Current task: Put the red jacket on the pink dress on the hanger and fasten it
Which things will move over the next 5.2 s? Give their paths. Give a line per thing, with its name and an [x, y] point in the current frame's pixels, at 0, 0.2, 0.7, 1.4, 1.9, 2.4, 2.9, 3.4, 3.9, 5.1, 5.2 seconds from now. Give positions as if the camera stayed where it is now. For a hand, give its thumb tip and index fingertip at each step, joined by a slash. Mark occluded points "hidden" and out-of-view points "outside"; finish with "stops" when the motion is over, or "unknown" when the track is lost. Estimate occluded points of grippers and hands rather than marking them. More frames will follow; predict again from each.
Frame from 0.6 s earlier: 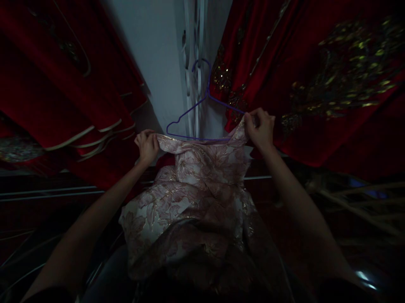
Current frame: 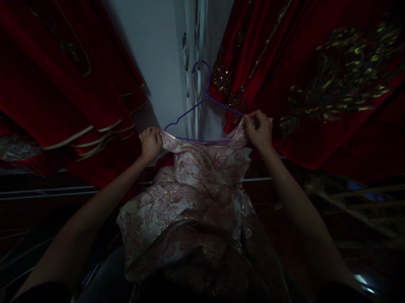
pink floral dress: [195, 205] [194, 206] [193, 205] [193, 203] [193, 204] [192, 206] [192, 206] [192, 205] [192, 205] [184, 202] [185, 203]
red jacket: [165, 161] [165, 161] [165, 161] [164, 158] [164, 157] [157, 144] [163, 140] [156, 145] [169, 133] [175, 123] [176, 124]
right hand: [245, 117]/[246, 120] [245, 117]/[246, 121] [244, 118]/[245, 123] [243, 118]/[244, 125] [243, 119]/[243, 125] [242, 121]/[242, 125] [239, 125]/[238, 129] [243, 120]/[245, 126] [242, 121]/[243, 128] [202, 138]/[196, 139] [201, 138]/[196, 141]

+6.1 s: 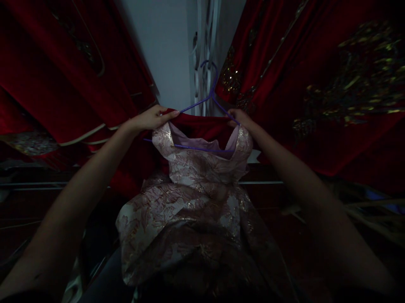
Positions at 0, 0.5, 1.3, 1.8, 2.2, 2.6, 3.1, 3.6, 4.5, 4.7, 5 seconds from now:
pink floral dress: [192, 208] [195, 207] [198, 210] [198, 208] stops
red jacket: [199, 128] [208, 132] [211, 129] [210, 128] [206, 126] [206, 125] [209, 126] [208, 130] stops
left hand: [180, 116]/[178, 124] [182, 118]/[181, 126] [188, 122]/[188, 123] [184, 120]/[185, 124] [162, 123]/[162, 114] [183, 140]/[184, 136] [197, 141]/[195, 134] [207, 144]/[207, 136] [205, 145]/[205, 139] [205, 144]/[204, 140] [205, 145]/[204, 142]
right hand: [227, 125]/[226, 122] [255, 123]/[256, 122] [245, 123]/[243, 123] [250, 134]/[248, 131] [244, 134]/[244, 132] [222, 134]/[224, 133] [221, 140]/[222, 139] [214, 141]/[213, 137] stops

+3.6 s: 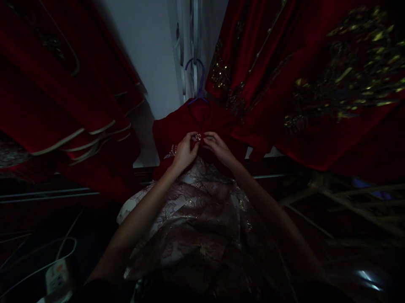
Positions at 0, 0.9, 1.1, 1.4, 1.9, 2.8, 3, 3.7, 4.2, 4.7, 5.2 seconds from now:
red jacket: [199, 128] [199, 131] [199, 131] [199, 131] [200, 130] [200, 130] [200, 130] [200, 136] stops
left hand: [198, 142]/[198, 134] [196, 144]/[196, 138] [196, 143]/[195, 139] [196, 144]/[195, 141] [200, 145]/[199, 141] [201, 144]/[199, 143] [201, 143]/[200, 141] [195, 167]/[198, 155] [220, 179]/[209, 156] [232, 176]/[229, 167] [234, 169]/[236, 175]
right hand: [205, 140]/[204, 135] [199, 142]/[199, 138] [200, 143]/[200, 139] [202, 141]/[202, 137] [204, 140]/[202, 136] [202, 143]/[202, 135] [203, 143]/[202, 133] [230, 161]/[228, 158] [237, 156]/[238, 156] [244, 153]/[241, 152] [245, 149]/[245, 146]

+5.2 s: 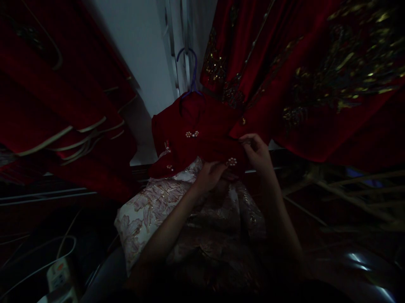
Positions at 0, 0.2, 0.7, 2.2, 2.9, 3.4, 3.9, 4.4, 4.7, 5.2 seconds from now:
left hand: [231, 164]/[234, 170] [215, 161]/[217, 168] [184, 153]/[185, 143] [172, 151]/[166, 147] [172, 147]/[170, 144] [172, 149]/[171, 145] [177, 173]/[172, 170] [179, 174]/[177, 168] [177, 173]/[173, 169] [175, 176]/[172, 171]
right hand: [242, 143]/[242, 140] [246, 141]/[247, 138] [227, 151]/[225, 148] [191, 160]/[190, 157] [175, 146]/[172, 143] [177, 146]/[171, 142] [196, 168]/[194, 163] [194, 170]/[193, 164] [192, 171]/[194, 168] [180, 177]/[183, 176]

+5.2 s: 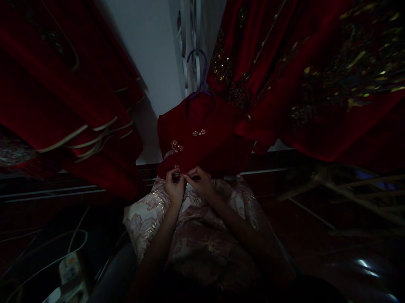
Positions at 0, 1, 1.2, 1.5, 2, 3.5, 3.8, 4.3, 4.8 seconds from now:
left hand: [182, 174]/[178, 170] [182, 173]/[179, 169] [182, 173]/[180, 169] [181, 173]/[180, 169] [182, 172]/[182, 169] [183, 171]/[182, 170] [184, 171]/[182, 171] [180, 154]/[185, 154] [184, 147]/[183, 146]
right hand: [187, 175]/[190, 174] [190, 176]/[184, 171] [190, 176]/[184, 170] [189, 176]/[184, 170] [188, 178]/[184, 169] [192, 176]/[186, 170] [192, 176]/[187, 171] [196, 174]/[196, 169] [196, 175]/[196, 170]

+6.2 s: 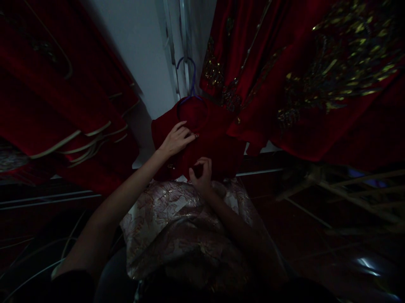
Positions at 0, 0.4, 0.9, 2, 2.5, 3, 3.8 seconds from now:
pink floral dress: [185, 213] [185, 213] [185, 213] [187, 207] [189, 205] [190, 204] [193, 208]
red jacket: [197, 141] [196, 140] [197, 118] [154, 160] stops
left hand: [191, 137]/[195, 139] [184, 139]/[183, 137] [163, 133]/[160, 132] [159, 125]/[161, 120] [154, 129]/[155, 135] [189, 139]/[191, 139] [197, 162]/[198, 161]
right hand: [192, 167]/[196, 165] [180, 124]/[198, 115] [227, 111]/[226, 119] [231, 119]/[231, 120] [251, 125]/[247, 126] unknown

